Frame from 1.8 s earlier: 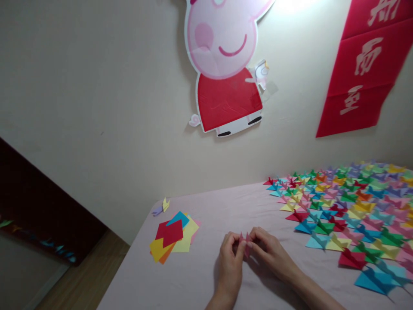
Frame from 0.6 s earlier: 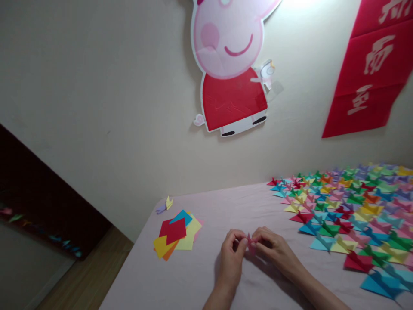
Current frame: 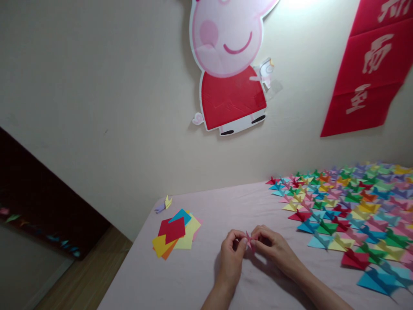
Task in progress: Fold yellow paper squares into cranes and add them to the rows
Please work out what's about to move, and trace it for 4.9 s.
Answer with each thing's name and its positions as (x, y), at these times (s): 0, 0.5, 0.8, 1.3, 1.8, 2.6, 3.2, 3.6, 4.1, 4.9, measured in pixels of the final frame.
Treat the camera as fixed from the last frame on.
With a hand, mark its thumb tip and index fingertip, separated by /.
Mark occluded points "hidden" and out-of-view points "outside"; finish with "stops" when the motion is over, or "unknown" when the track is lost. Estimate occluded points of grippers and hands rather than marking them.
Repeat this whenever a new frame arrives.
pink origami crane: (249, 241) (250, 239) (249, 239) (249, 241) (250, 241) (254, 239) (249, 239) (249, 237) (252, 235) (247, 225)
left hand: (247, 238)/(247, 240) (249, 240)/(248, 247) (246, 238)/(247, 245) (250, 239)/(247, 248) (250, 239)/(249, 246) (251, 242)/(251, 252) (251, 239)/(249, 250) (251, 239)/(249, 250) (255, 236)/(255, 242) (250, 223)/(249, 233)
right hand: (250, 240)/(255, 247) (250, 238)/(256, 247) (250, 236)/(254, 243) (249, 238)/(253, 244) (250, 237)/(252, 243) (260, 226)/(256, 229) (253, 236)/(255, 244) (260, 229)/(254, 230) (257, 234)/(258, 238) (249, 224)/(251, 229)

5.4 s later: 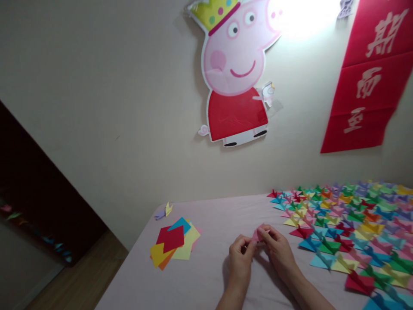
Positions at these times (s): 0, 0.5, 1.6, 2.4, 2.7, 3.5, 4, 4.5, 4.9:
pink origami crane: (257, 236) (254, 237) (250, 237) (250, 237) (249, 236) (249, 236) (248, 236) (248, 239) (248, 240)
left hand: (257, 239)/(258, 248) (252, 238)/(252, 239) (249, 236)/(249, 236) (250, 235)/(248, 238) (249, 236)/(248, 241) (247, 236)/(248, 242) (247, 234)/(247, 240) stops
right hand: (259, 229)/(261, 237) (257, 229)/(260, 235) (251, 234)/(254, 239) (251, 235)/(251, 240) (250, 235)/(251, 241) (252, 237)/(248, 238) (251, 235)/(248, 238) (251, 236)/(249, 240) (251, 236)/(251, 241)

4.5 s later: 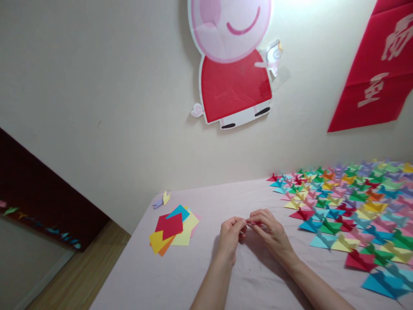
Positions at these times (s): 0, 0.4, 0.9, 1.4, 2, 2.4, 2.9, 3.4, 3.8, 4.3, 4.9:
pink origami crane: (247, 224) (247, 225) (251, 223) (254, 225) (256, 227) (248, 219) (249, 223) stops
left hand: (247, 219)/(246, 227) (249, 219)/(248, 226) (248, 223)/(250, 225) (251, 225)/(252, 225) (253, 228)/(254, 230) (247, 218)/(243, 226) (248, 218)/(245, 227) (251, 220)/(247, 228) (252, 224)/(248, 232) (251, 224)/(251, 228) (249, 218)/(247, 225)
right hand: (250, 222)/(248, 225) (250, 222)/(251, 226) (251, 218)/(251, 221) (251, 217)/(254, 225) (252, 217)/(256, 224) (251, 216)/(253, 209) (250, 217)/(252, 217) (250, 218)/(250, 223) (250, 218)/(252, 226) (256, 214)/(256, 219) (249, 219)/(253, 229)

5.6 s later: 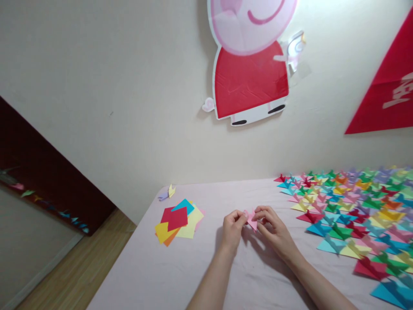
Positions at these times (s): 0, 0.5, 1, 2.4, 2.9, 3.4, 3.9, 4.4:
pink origami crane: (251, 220) (252, 221) (255, 218) (254, 216) (255, 218) (258, 219) stops
left hand: (249, 213)/(246, 223) (251, 215)/(250, 224) (256, 219)/(253, 225) (254, 217)/(247, 219) (255, 219)/(245, 216) (258, 220)/(257, 226) (262, 221)/(258, 225) (262, 225)/(256, 231)
right hand: (257, 223)/(254, 223) (255, 218)/(256, 222) (256, 218)/(261, 219) (256, 216)/(259, 219) (255, 216)/(256, 218) (258, 216)/(261, 223) (259, 215)/(261, 223) (260, 215)/(263, 227)

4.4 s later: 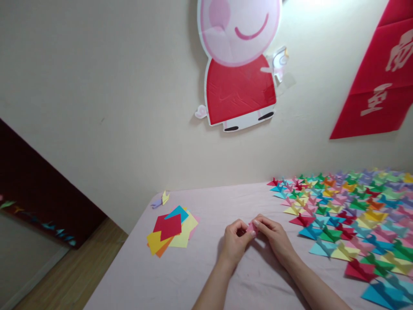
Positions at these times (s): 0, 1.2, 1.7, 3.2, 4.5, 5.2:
pink origami crane: (252, 227) (245, 221) (247, 224) (245, 220) (242, 219) (246, 221)
left hand: (256, 231)/(250, 237) (249, 222)/(245, 229) (254, 227)/(252, 232) (246, 222)/(244, 220) (244, 221)/(241, 220) (249, 225)/(245, 223)
right hand: (253, 221)/(256, 233) (252, 221)/(252, 223) (252, 222)/(253, 228) (250, 226)/(246, 226) (250, 232)/(243, 230) (248, 225)/(245, 232)

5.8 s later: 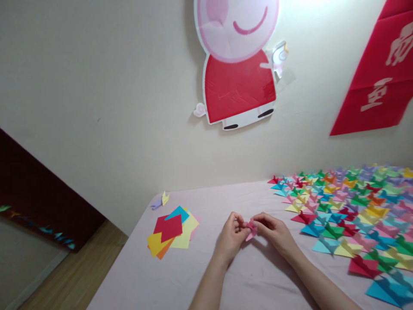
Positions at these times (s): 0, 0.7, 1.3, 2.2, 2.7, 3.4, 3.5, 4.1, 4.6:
left hand: (252, 230)/(243, 225) (259, 234)/(255, 235) (259, 234)/(255, 235) (258, 234)/(255, 235) (255, 228)/(252, 230) (251, 227)/(251, 228) (250, 225)/(248, 226) (242, 230)/(246, 229) (244, 237)/(251, 232)
right hand: (252, 221)/(252, 224) (253, 225)/(254, 230) (254, 225)/(256, 231) (253, 226)/(256, 231) (258, 218)/(255, 215) (260, 219)/(257, 217) (258, 221)/(256, 223) (253, 229)/(251, 231) (253, 223)/(254, 229)

